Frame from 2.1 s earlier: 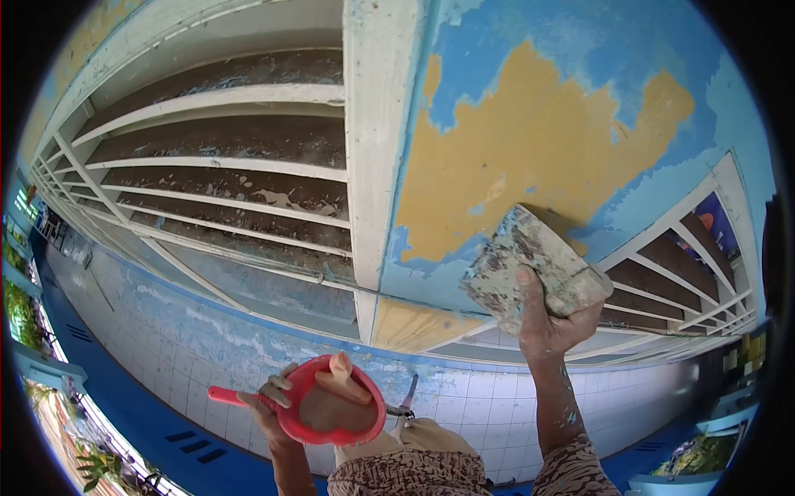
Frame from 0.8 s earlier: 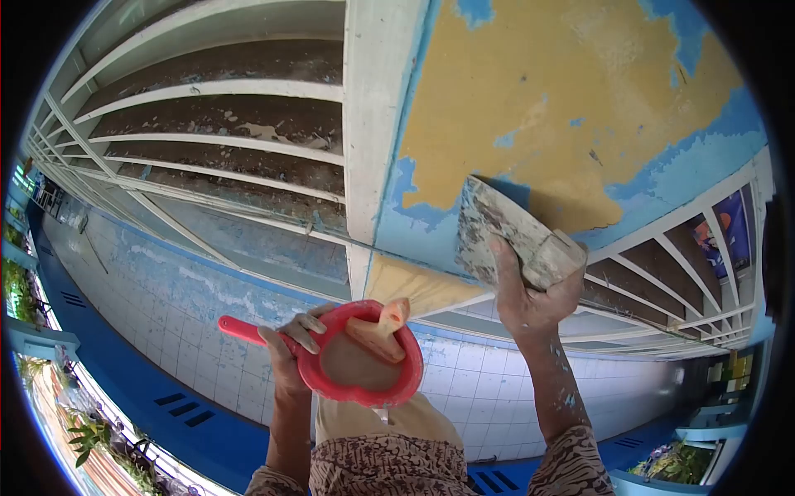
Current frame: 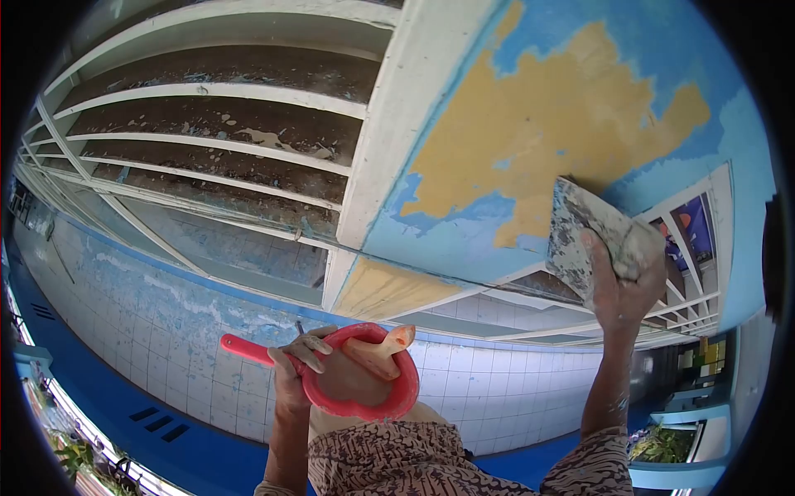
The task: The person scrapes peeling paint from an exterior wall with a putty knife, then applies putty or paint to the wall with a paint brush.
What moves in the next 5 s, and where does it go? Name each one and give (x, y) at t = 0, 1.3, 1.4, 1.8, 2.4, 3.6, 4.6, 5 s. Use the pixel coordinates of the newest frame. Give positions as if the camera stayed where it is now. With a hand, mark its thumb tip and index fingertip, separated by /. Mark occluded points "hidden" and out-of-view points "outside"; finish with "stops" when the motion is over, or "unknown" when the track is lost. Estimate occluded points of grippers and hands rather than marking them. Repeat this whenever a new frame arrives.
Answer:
red plastic water dipper: (359, 374) (336, 382) (330, 385) (340, 384) (355, 375) (344, 364) (321, 376) (325, 381)
wide paint-stained putty knife: (596, 242) (533, 258) (536, 260) (505, 242) (513, 260) (486, 248) (458, 242) (459, 225)
wooden-handled paint brush: (379, 353) (350, 359) (344, 362) (353, 361) (373, 352) (361, 340) (339, 352) (342, 358)
left hand: (265, 352)/(321, 374) (239, 369)/(290, 390) (236, 373)/(285, 394) (247, 370)/(296, 389) (261, 357)/(314, 377) (245, 350)/(301, 370) (226, 366)/(282, 384) (227, 367)/(282, 387)
right hand: (594, 239)/(622, 224) (518, 257)/(539, 247) (523, 260)/(544, 252) (507, 249)/(533, 241) (507, 263)/(529, 256) (488, 252)/(516, 241) (456, 233)/(487, 221) (462, 222)/(491, 214)

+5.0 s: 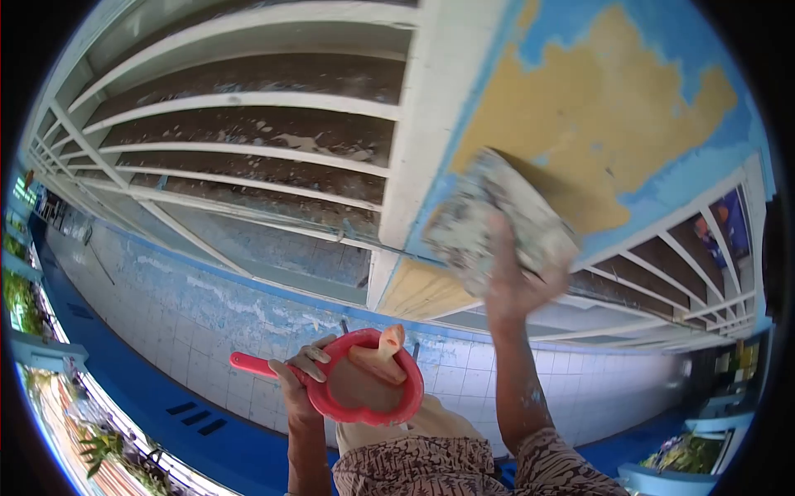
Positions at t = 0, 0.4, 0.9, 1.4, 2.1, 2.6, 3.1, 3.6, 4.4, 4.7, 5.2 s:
red plastic water dipper: (363, 379) (382, 388) (391, 381) (282, 343) (303, 361) (335, 357) (349, 345) (353, 353) (359, 347) (360, 352) (348, 358)
wide paint-stained putty knife: (497, 223) (496, 365) (508, 383) (449, 281) (461, 275) (519, 236) (502, 260) (579, 214) (586, 213) (624, 171) (598, 218)
wooden-handled paint brush: (381, 357) (402, 364) (416, 353) (295, 313) (320, 344) (355, 339) (369, 327) (375, 330) (376, 318) (379, 324) (362, 332)
left hand: (265, 364)/(320, 385) (273, 364)/(325, 391) (276, 342)/(326, 382) (182, 310)/(220, 343) (220, 328)/(253, 357) (241, 320)/(280, 351) (250, 302)/(289, 338) (259, 299)/(293, 341) (263, 291)/(298, 332) (262, 299)/(300, 339) (243, 312)/(284, 345)
right hand: (500, 220)/(529, 211) (497, 349)/(505, 341) (516, 389)/(514, 372) (429, 286)/(443, 259) (453, 281)/(450, 254) (507, 257)/(527, 225) (500, 266)/(519, 228) (540, 247)/(580, 217) (571, 236)/(599, 203) (600, 217)/(635, 171) (578, 236)/(615, 190)

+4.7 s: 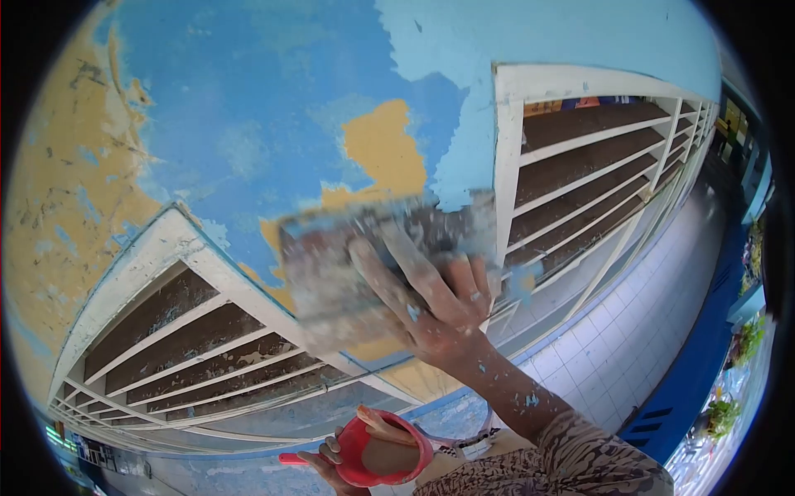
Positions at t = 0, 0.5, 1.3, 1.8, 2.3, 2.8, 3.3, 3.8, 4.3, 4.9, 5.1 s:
red plastic water dipper: (384, 451) (379, 459) (372, 458) (372, 456) (377, 457) (376, 466) (383, 473) (386, 479) (394, 482) stops
wide paint-stained putty knife: (383, 270) (406, 301) (361, 241) (384, 261) (379, 174) (406, 223) (396, 223) (363, 165) (410, 215) (331, 1) (381, 156)
wooden-handled paint brush: (384, 427) (377, 438) (368, 435) (369, 437) (370, 434) (368, 443) (377, 450) (379, 455) (387, 459) (393, 458) (393, 456)
left hand: (299, 453)/(337, 465) (292, 467)/(330, 474) (290, 470)/(323, 475) (292, 467)/(325, 475) (293, 471)/(328, 476) (286, 482)/(327, 484) (287, 487)/(329, 491) (288, 494)/outside outside outside outside
right hand: (399, 306)/(377, 274) (412, 316)/(392, 282) (366, 277)/(360, 227) (374, 271)/(361, 217) (387, 239)/(383, 171) (399, 253)/(397, 189) (385, 257)/(391, 195) (375, 207)/(375, 134) (400, 238)/(392, 174) (341, 68)/outside (375, 170)/(333, 88)

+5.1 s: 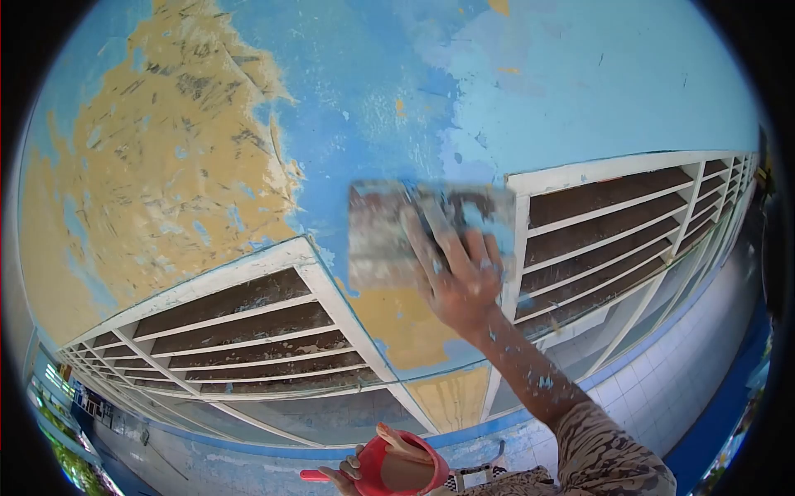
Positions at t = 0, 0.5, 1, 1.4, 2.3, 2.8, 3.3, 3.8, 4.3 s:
red plastic water dipper: (400, 467) (396, 465) (377, 443) (357, 442) (357, 450) (354, 456) (349, 450) (352, 452) (376, 467)
wide paint-stained putty knife: (429, 236) (420, 278) (370, 257) (319, 232) (372, 314) (364, 316) (347, 302) (373, 312) (498, 422)
wooden-handled paint brush: (401, 446) (401, 443) (383, 422) (360, 423) (363, 431) (359, 436) (356, 431) (357, 434) (381, 449)
left hand: (319, 469)/(353, 477) (318, 467)/(353, 476) (301, 447)/(335, 459) (287, 446)/(317, 457) (291, 448)/(317, 459) (288, 451)/(314, 463) (281, 448)/(310, 460) (279, 451)/(311, 463) (300, 462)/(331, 477)
right hand: (425, 240)/(409, 201) (424, 291)/(408, 267) (384, 285)/(355, 253) (337, 271)/(311, 232) (372, 333)/(365, 305) (361, 333)/(357, 305) (346, 328)/(347, 293) (405, 347)/(379, 309) (503, 427)/(505, 421)

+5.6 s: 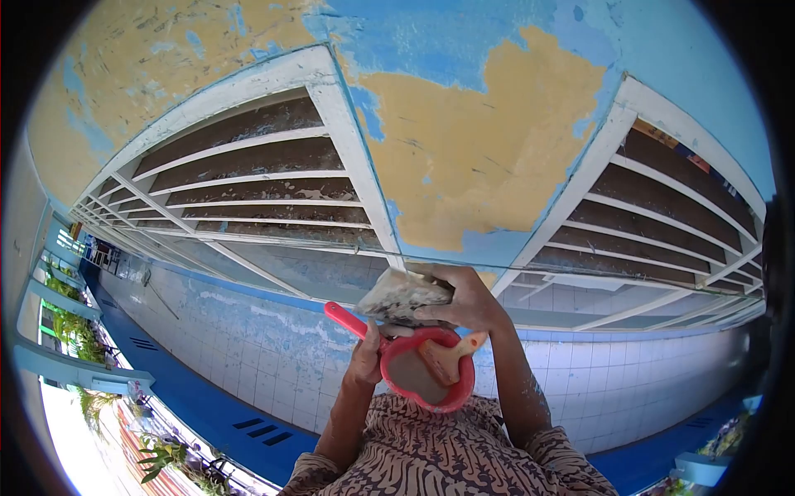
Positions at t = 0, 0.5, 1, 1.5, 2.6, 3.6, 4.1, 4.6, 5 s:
red plastic water dipper: (425, 368) (404, 349) (407, 337) (410, 324) (386, 317) (357, 340) (330, 351) (321, 353) (330, 356)
wide paint-stained putty knife: (404, 295) (383, 297) (379, 285) (375, 273) (310, 232) (306, 288) (284, 314) (280, 318) (290, 319)
wooden-handled paint brush: (448, 356) (419, 334) (425, 321) (453, 319) (453, 274) (402, 205) (341, 110) (437, 222) (428, 291)
left hand: (364, 320)/(407, 333) (333, 318)/(384, 306) unknown
right hand: (422, 310)/(417, 265) (418, 329)/(418, 312) (420, 330)/(419, 318) (454, 323)/(457, 310) (478, 261)/(478, 232) (441, 227)/(409, 207) (357, 158)/(347, 126) (434, 243)/(429, 232) (439, 309)/(426, 292)

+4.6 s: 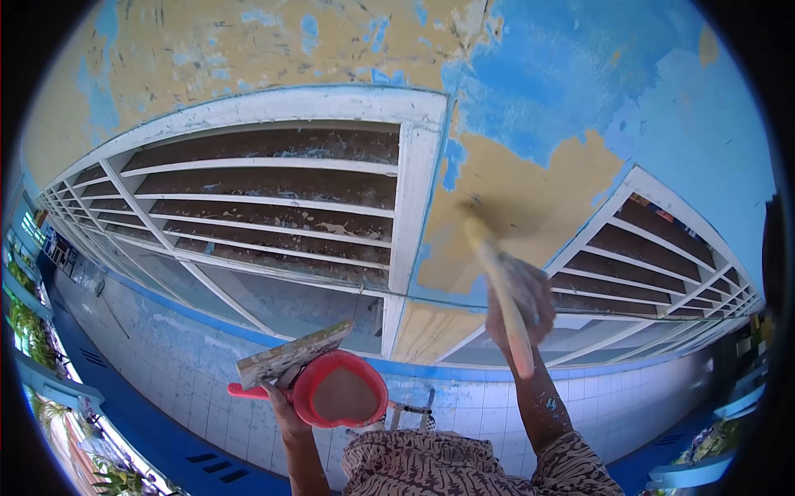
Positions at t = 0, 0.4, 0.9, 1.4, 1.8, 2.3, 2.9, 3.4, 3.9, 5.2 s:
red plastic water dipper: (339, 391) (348, 394) (371, 390) (390, 392) (401, 393) (409, 395) (420, 382) (462, 406) (448, 395) (360, 391)
wide paint-stained putty knife: (293, 355) (303, 356) (328, 346) (351, 340) (364, 340) (373, 343) (396, 337) (462, 353) (573, 313) (490, 276)
wooden-handled paint brush: (493, 267) (439, 329) (491, 323) (473, 329) (474, 336) (436, 340) (494, 398) (475, 401) (469, 378) (383, 379)
left hand: (260, 385)/(300, 363) (271, 383)/(309, 366) (292, 370)/(334, 355) (314, 363)/(358, 348) (327, 364)/(372, 353) (334, 367)/(378, 350) (351, 361)/(391, 344) (420, 364)/(442, 354) (380, 357)/(415, 379) (308, 370)/(331, 383)
right hand: (486, 283)/(490, 274) (449, 346)/(440, 330) (490, 341)/(493, 331) (469, 345)/(473, 334) (467, 346)/(471, 339) (440, 353)/(441, 341) (493, 404)/(496, 395) (521, 363)/(530, 334) (574, 328)/(575, 318) (487, 274)/(512, 259)

